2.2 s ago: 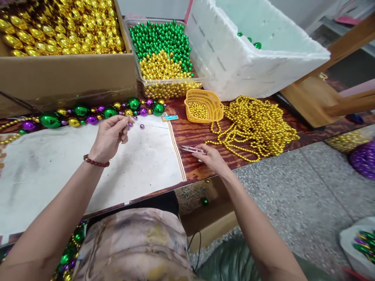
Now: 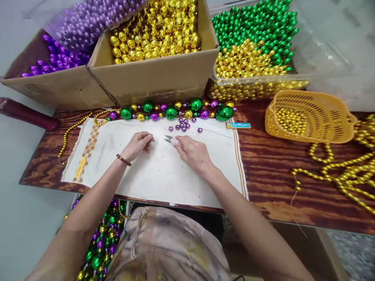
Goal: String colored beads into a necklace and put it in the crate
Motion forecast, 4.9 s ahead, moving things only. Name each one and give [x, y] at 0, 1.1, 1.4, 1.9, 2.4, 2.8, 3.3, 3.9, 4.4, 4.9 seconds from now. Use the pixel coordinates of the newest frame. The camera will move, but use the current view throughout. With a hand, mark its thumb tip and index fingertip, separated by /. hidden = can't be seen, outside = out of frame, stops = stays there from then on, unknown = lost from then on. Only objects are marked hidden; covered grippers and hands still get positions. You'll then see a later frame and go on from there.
pink thread snips: [173, 141] [226, 149] stops
long beading needle: [218, 133] [218, 133] [218, 133] [218, 133] [218, 133] [218, 133] [218, 133] hidden hidden [204, 159]
thread strung with small gold beads: [71, 129] [76, 122] [73, 122] [64, 125] [83, 120] [105, 121] [123, 117] [71, 120] [78, 119] [81, 117]
left hand: [156, 135]/[153, 141] [190, 169]/[193, 177] [180, 170]/[184, 178] [168, 168]/[173, 176] [204, 168]/[205, 176] [228, 173]/[225, 182] [224, 143]/[224, 145] [223, 132]/[223, 134] [235, 129]/[241, 125] [201, 161]/[205, 156]
right hand: [177, 144]/[173, 138] [224, 148]/[225, 142] [181, 138]/[177, 136] [185, 136]/[183, 137] [248, 227]/[253, 238] [229, 167]/[222, 167] [239, 170]/[233, 174] [225, 178]/[220, 172] [231, 171]/[227, 175] [207, 161]/[206, 166]

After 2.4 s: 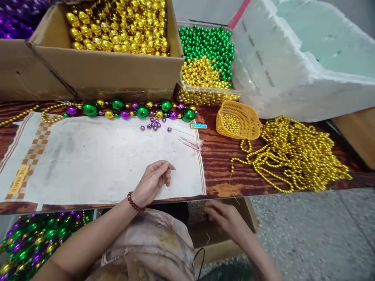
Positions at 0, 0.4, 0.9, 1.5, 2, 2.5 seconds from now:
long beading needle: [182, 132] [182, 132] [182, 132] hidden hidden [172, 155]
thread strung with small gold beads: [21, 116] [48, 117] [72, 114] [0, 119] [6, 119] [13, 115]
left hand: [172, 162]/[173, 170] [190, 165]/[188, 172] [188, 140]/[188, 141] [187, 130]/[188, 132] [195, 128]/[199, 125] [170, 156]/[173, 152]
right hand: [205, 205]/[208, 213] [191, 160]/[186, 160] [198, 162]/[194, 165] [189, 169]/[185, 164] [192, 163]/[190, 166] [175, 156]/[174, 161]

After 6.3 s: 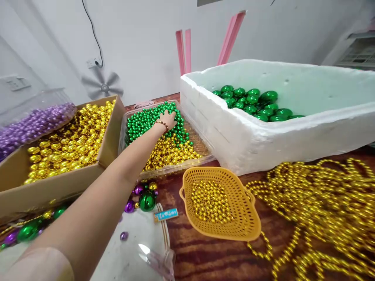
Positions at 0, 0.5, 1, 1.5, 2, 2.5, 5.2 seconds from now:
handful of small green beads: hidden hidden [169, 112] [137, 213] [138, 210] [108, 240] [108, 240]
left hand: [175, 122]/[174, 116] [174, 123]/[175, 120] [176, 104]/[177, 107] [137, 230]/[139, 226] [135, 221]/[141, 217] [59, 250]/[72, 246] outside

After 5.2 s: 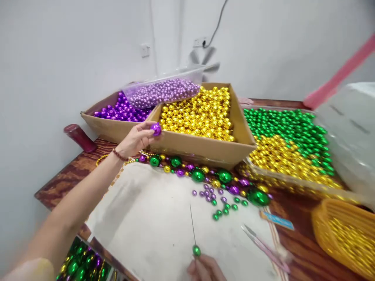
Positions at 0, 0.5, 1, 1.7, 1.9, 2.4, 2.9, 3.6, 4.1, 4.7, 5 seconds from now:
long beading needle: hidden [226, 251] [222, 252] [209, 245] [209, 244] [212, 247] [215, 236] [254, 258] [239, 249] [233, 249] [231, 248]
thread strung with small gold beads: hidden [121, 166] [123, 166] [123, 164] [122, 164] [123, 165] [126, 167] [120, 165] [121, 164] [137, 170] [140, 172]
small green bead: hidden outside outside [216, 278] [215, 277] [215, 269] [216, 258] outside outside outside outside
large purple bead: [156, 130] [214, 216] [220, 221] [214, 210] [216, 212] [221, 230] [218, 238] [250, 276] [239, 267] [237, 271] [234, 270]
left hand: [156, 131]/[158, 126] [219, 225]/[217, 211] [222, 232]/[227, 216] [216, 211]/[215, 200] [216, 212]/[216, 201] [222, 235]/[220, 214] [222, 249]/[221, 230] [232, 218]/[231, 214] [225, 199]/[225, 196] [267, 195]/[269, 193] [275, 166]/[280, 169]

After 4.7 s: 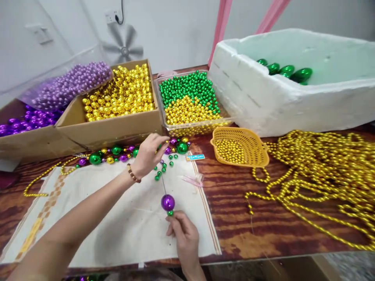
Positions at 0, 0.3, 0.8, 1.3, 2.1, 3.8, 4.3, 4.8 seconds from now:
long beading needle: [165, 190] [165, 191] [168, 187] [149, 193] [145, 194] hidden hidden hidden
thread strung with small gold beads: [42, 176] [45, 176] [41, 179] [28, 182] [27, 181] [48, 188] [64, 182] [68, 176]
small green bead: [171, 212] [170, 214] [172, 211] [158, 221] [148, 209] hidden hidden hidden
large purple bead: [168, 203] [168, 203] [170, 200] [153, 205] [144, 195] [76, 213] [77, 214] [59, 221]
small gold bead: hidden hidden [175, 133] [134, 173] [134, 184] [84, 211] [84, 211] [69, 217]
left hand: [168, 142]/[172, 140] [182, 119]/[186, 120] [175, 127]/[176, 129] [139, 169]/[140, 168] [138, 179]/[142, 174] [91, 208]/[94, 208] [92, 209]/[96, 204] [89, 167]/[97, 161]
right hand: [173, 216]/[169, 222] [175, 216]/[170, 224] [174, 217]/[170, 223] [160, 226]/[159, 236] [148, 216]/[148, 222] unknown

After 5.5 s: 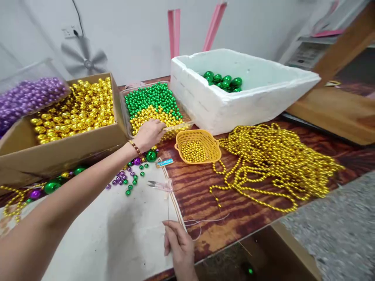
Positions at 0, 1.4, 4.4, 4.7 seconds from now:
white foam box of large green beads: [234, 90] [254, 56] [271, 37] [269, 38]
left hand: [164, 128]/[165, 128] [238, 126]/[237, 118] [196, 109]/[190, 108] [195, 107]/[191, 107]

